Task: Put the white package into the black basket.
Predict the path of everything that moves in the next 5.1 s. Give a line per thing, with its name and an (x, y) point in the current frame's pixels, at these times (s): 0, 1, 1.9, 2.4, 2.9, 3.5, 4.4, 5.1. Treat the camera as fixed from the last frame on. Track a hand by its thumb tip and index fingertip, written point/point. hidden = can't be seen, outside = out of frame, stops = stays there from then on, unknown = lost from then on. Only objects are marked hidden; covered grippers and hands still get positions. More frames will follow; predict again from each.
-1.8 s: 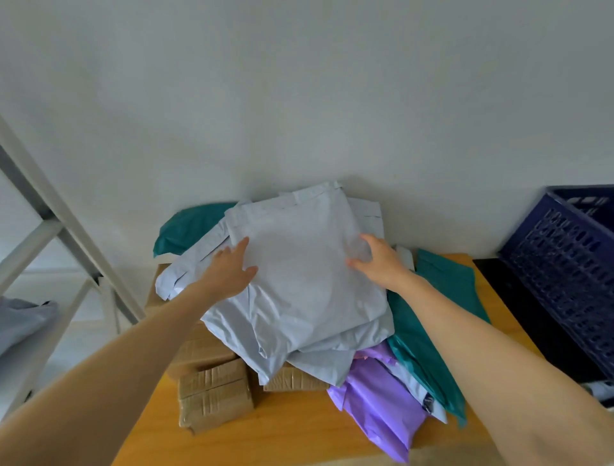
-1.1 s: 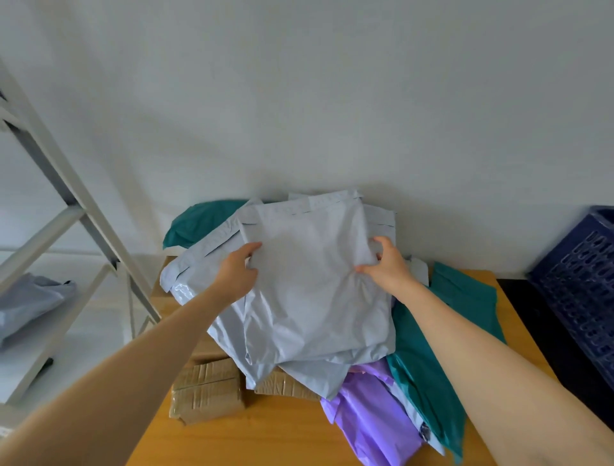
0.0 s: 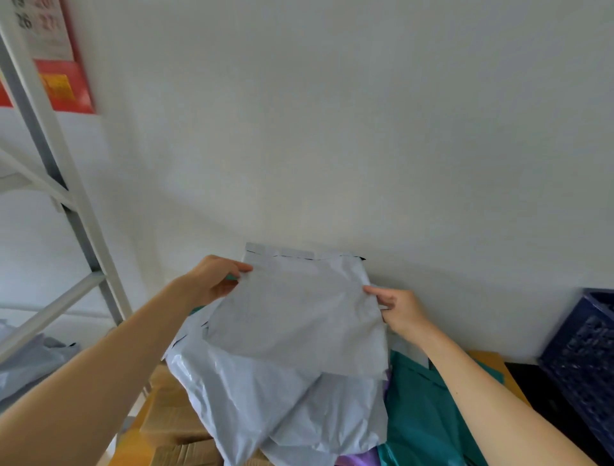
white plastic mailer package: (302, 312) (299, 245) (295, 288) (291, 288) (297, 282) (324, 184) (328, 207) (332, 259)
left hand: (234, 279)/(251, 271) (231, 243)/(229, 245) (288, 228)/(286, 230) (294, 227)/(294, 226) (287, 201)/(277, 172) (284, 272)/(276, 275) (254, 206)/(253, 205) (260, 229)/(260, 228)
right hand: (367, 312)/(363, 288) (366, 262)/(367, 272) (358, 189)/(360, 170) (306, 232)/(299, 224) (324, 214)/(320, 217) (383, 126)/(381, 119) (414, 197)/(413, 183) (436, 268)/(437, 244)

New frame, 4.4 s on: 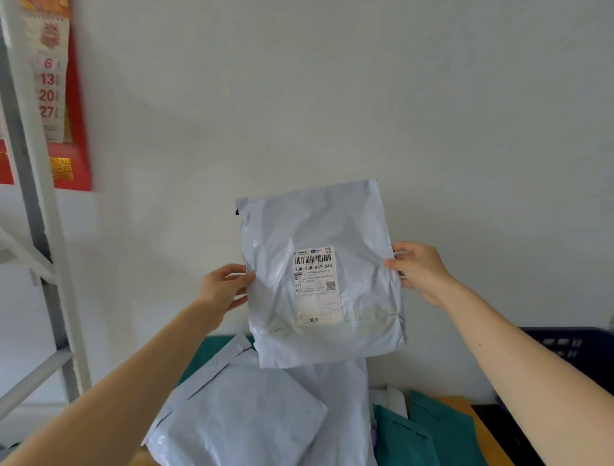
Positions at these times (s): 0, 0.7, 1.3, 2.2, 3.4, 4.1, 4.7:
white plastic mailer package: (321, 274) (323, 323) (503, 440) outside outside outside outside
left hand: (254, 274)/(253, 274) (263, 295)/(261, 294) (392, 359)/(388, 356) outside outside outside outside
right hand: (385, 263)/(383, 253) (410, 320)/(408, 300) outside unknown

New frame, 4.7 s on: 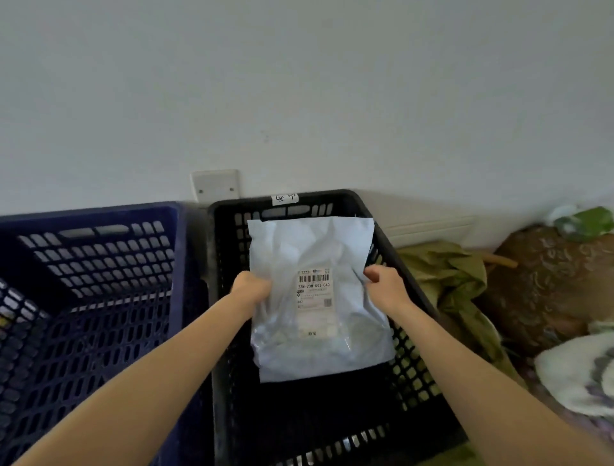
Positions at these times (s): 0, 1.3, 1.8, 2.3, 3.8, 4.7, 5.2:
white plastic mailer package: (317, 298) (305, 311) (306, 315) (308, 323) hidden hidden hidden
left hand: (267, 284)/(263, 286) (288, 305)/(280, 282) (287, 315)/(279, 299) (236, 247)/(238, 227) unknown
right hand: (365, 284)/(363, 290) (313, 312)/(313, 284) (309, 305)/(313, 286) (278, 234)/(280, 220) outside outside outside

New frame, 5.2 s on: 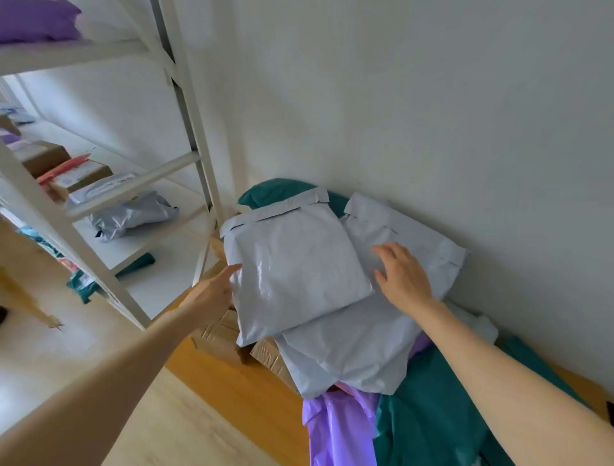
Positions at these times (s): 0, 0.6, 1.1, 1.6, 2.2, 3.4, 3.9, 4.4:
white plastic mailer package: (293, 264) (293, 268) (269, 221) (285, 143) (325, 180) (335, 229) (361, 206) (365, 128)
left hand: (228, 286)/(241, 261) (237, 281)/(249, 245) (217, 208)/(220, 200) (229, 119)/(231, 125) (290, 118)/(292, 126) (333, 163)/(342, 139) (298, 171)/(275, 125) (333, 225)/(330, 223)
right hand: (378, 265)/(375, 243) (363, 259)/(348, 237) (341, 229)/(333, 217) (354, 182)/(356, 201) (424, 255)/(458, 245) (377, 172)/(370, 165) (397, 130)/(394, 129) (430, 22)/(435, 10)

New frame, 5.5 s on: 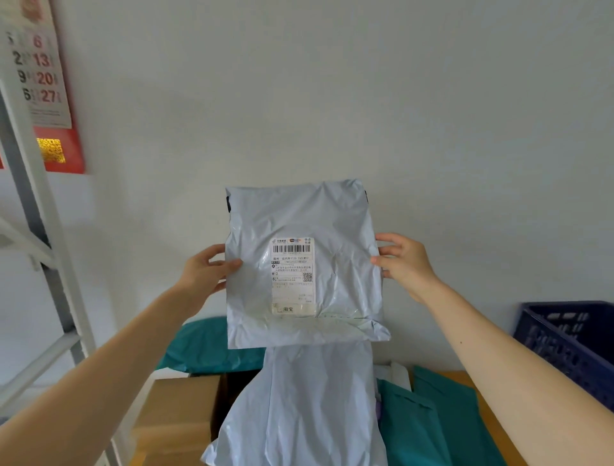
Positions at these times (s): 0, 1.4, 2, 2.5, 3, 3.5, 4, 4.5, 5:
white plastic mailer package: (302, 264) (468, 461) outside outside outside outside outside outside outside
left hand: (241, 260)/(236, 247) (359, 371)/(357, 348) outside outside outside outside outside outside outside
right hand: (373, 260)/(371, 239) outside/(582, 435) outside unknown

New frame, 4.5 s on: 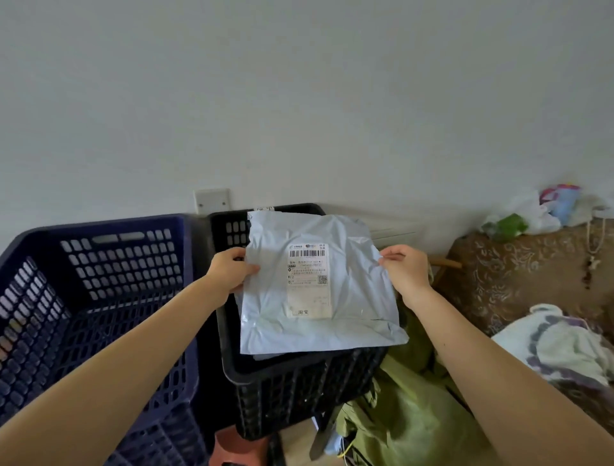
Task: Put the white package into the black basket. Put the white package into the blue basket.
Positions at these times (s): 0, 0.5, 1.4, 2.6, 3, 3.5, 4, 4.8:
white plastic mailer package: (317, 283) (294, 269) (287, 292) (286, 295) (272, 287) (272, 287) (272, 287) hidden
left hand: (259, 267)/(257, 256) (245, 266)/(246, 265) (248, 293)/(243, 294) (269, 288)/(256, 268) (252, 247)/(246, 230) (127, 242)/(116, 215) outside unknown
right hand: (382, 260)/(381, 255) (341, 253)/(337, 249) (317, 279)/(319, 276) (290, 277)/(299, 262) (279, 238)/(280, 228) (196, 226)/(193, 216) outside outside

